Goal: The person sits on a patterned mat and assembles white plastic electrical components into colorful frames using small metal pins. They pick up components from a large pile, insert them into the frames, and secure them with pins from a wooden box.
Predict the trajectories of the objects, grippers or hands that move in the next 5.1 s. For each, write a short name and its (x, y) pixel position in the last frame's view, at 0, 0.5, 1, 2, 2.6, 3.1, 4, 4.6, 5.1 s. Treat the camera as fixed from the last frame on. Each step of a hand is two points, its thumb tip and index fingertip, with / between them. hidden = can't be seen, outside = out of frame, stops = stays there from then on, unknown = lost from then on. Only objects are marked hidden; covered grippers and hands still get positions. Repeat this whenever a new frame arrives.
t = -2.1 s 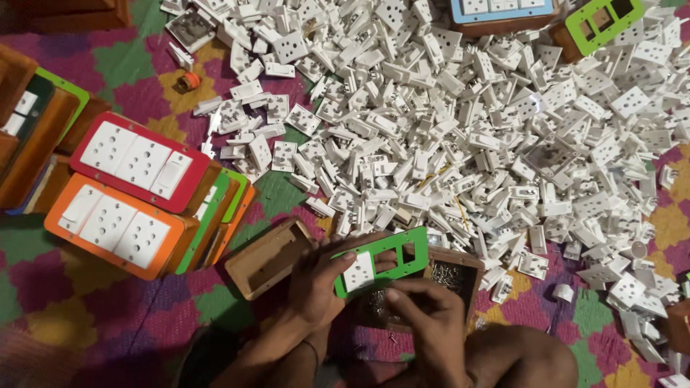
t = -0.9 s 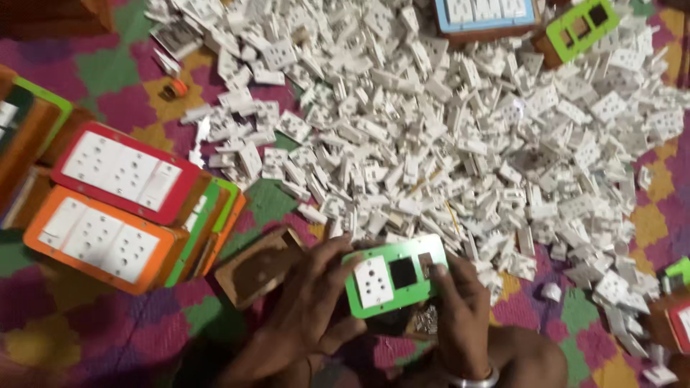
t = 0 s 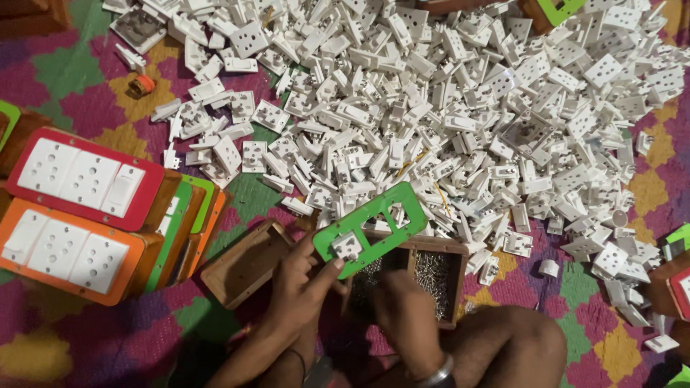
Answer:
green switchboard faceplate with socket: (370, 231) (365, 226) (366, 227) (357, 221) (363, 226) (379, 236) (384, 240) (381, 240) (380, 247)
left hand: (340, 262)/(342, 237) (339, 257)/(337, 230) (339, 259)/(337, 232) (335, 254)/(335, 232) (339, 258)/(337, 232) (347, 267)/(352, 234) (347, 271)/(354, 242) stops
right hand: (382, 284)/(381, 273) (361, 289)/(358, 283) (363, 265)/(357, 260) (347, 289)/(349, 265) (369, 290)/(363, 282) (378, 271)/(378, 261) (369, 263)/(372, 255) (372, 254)/(378, 250) (373, 259)/(386, 259)

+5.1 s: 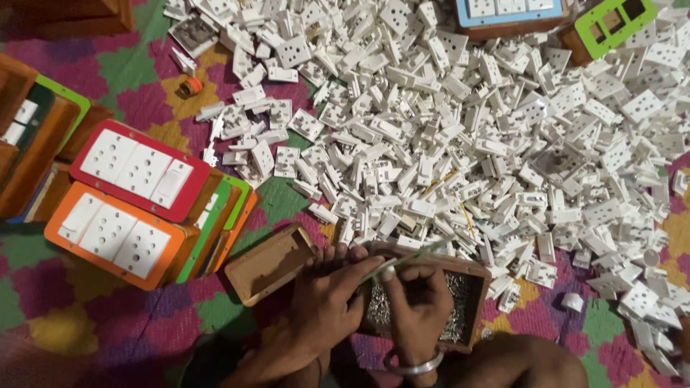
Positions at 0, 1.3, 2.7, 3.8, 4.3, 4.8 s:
green switchboard faceplate with socket: (401, 261) (408, 307) (412, 304) (426, 327) (420, 301) (419, 304)
left hand: (364, 284)/(379, 256) (382, 321)/(399, 263) (388, 303)/(402, 260) (401, 336)/(414, 289) (397, 295)/(412, 279) (387, 315)/(391, 276)
right hand: (392, 272)/(405, 273) (437, 216)/(445, 205) (391, 151)/(393, 111) (322, 87)/(318, 86) (309, 76)/(308, 63) (459, 246)/(458, 225)

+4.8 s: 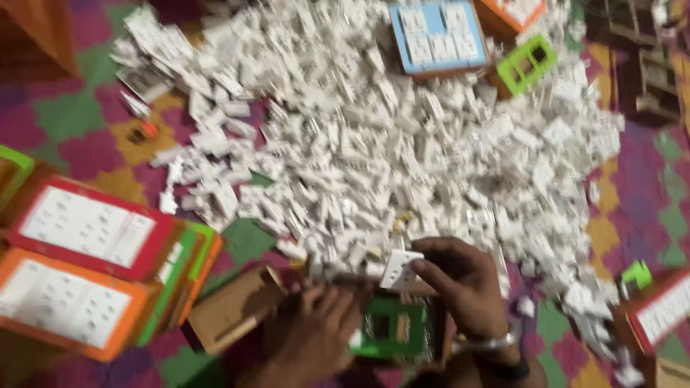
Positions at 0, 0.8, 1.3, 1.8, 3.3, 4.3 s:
green switchboard faceplate with socket: (386, 328) (365, 309) (368, 282) (362, 281) (369, 281) (378, 286)
white five-pin socket: (402, 271) (363, 311) (363, 282) (360, 283) (367, 283) (377, 290)
left hand: (356, 344)/(357, 303) (358, 335)/(350, 273) (366, 309)/(348, 254) (358, 304)/(347, 249) (366, 304)/(351, 253) (350, 301)/(366, 269)
right hand: (416, 267)/(414, 247) (395, 306)/(397, 288) (396, 321)/(399, 304) (402, 311)/(398, 297) (407, 317)/(412, 304) (376, 302)/(383, 301)

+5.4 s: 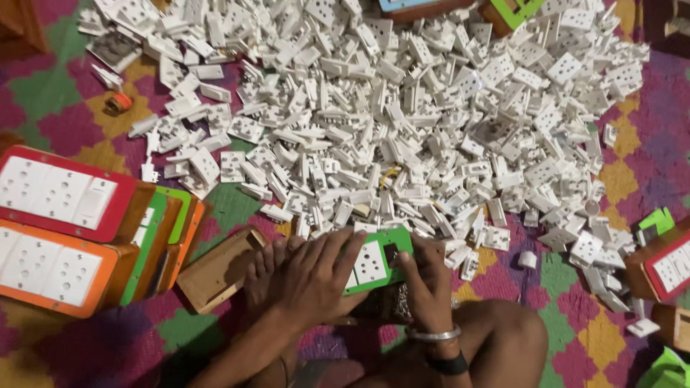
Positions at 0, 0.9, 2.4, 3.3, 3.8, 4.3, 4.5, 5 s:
green switchboard faceplate with socket: (370, 262) (342, 242) (332, 253) (330, 249) (343, 259) (354, 263) stops
white five-pin socket: (369, 263) (342, 243) (334, 252) (333, 248) (345, 259) (353, 269) stops
left hand: (365, 287)/(361, 235) (304, 248)/(324, 230) (292, 248)/(331, 237) (291, 249)/(326, 235) (313, 263)/(332, 245) (335, 279)/(338, 255) (336, 283)/(339, 255) (339, 282)/(343, 258)
right hand: (404, 253)/(406, 232) (347, 300)/(338, 279) (348, 264)/(359, 262) (354, 291)/(359, 285) (349, 299)/(351, 296) (364, 278)/(364, 266) stops

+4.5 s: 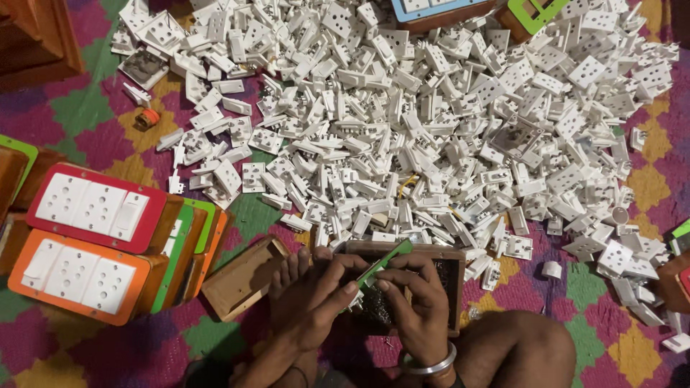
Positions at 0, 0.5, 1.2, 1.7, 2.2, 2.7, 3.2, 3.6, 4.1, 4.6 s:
green switchboard faceplate with socket: (374, 271) (374, 268) (382, 271) (359, 260) (373, 269) (375, 273) (376, 270) (373, 268) stops
white five-pin socket: (374, 276) (376, 273) (378, 270) (358, 262) (373, 273) (375, 278) (377, 275) (374, 272) stops
left hand: (355, 289)/(357, 261) (358, 288)/(361, 264) (379, 311)/(379, 282) (329, 273)/(340, 252) (354, 290)/(356, 260) (362, 293)/(362, 266) (361, 292)/(361, 264) (360, 292)/(361, 264) (359, 289)/(358, 263) (360, 290)/(355, 263)
right hand: (381, 286)/(381, 275) (377, 282)/(383, 275) (395, 289)/(392, 276) (360, 307)/(362, 306) (388, 295)/(389, 286) (384, 287)/(383, 277) (378, 281)/(386, 278) (378, 274)/(385, 273) stops

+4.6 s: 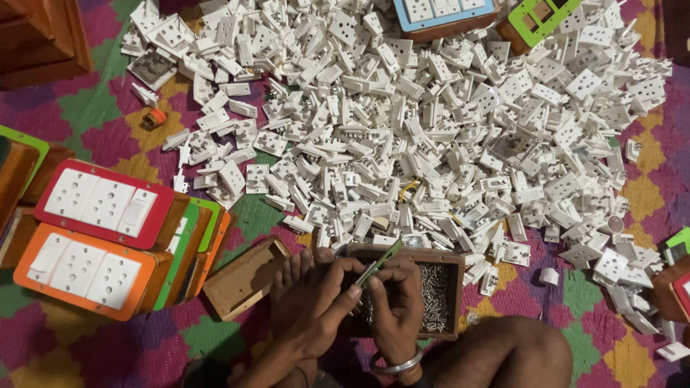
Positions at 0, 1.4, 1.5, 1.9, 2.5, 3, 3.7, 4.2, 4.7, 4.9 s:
green switchboard faceplate with socket: (373, 269) (375, 273) (375, 273) (371, 279) (360, 283) (368, 273) (375, 278) stops
right hand: (374, 279)/(379, 276) (384, 280)/(386, 280) (379, 284)/(383, 284) (382, 300)/(395, 291) (380, 320)/(382, 305) (368, 310)/(370, 302) (382, 293)/(382, 284) (374, 294)/(382, 287) (386, 282)/(393, 281) (384, 283)/(395, 282)

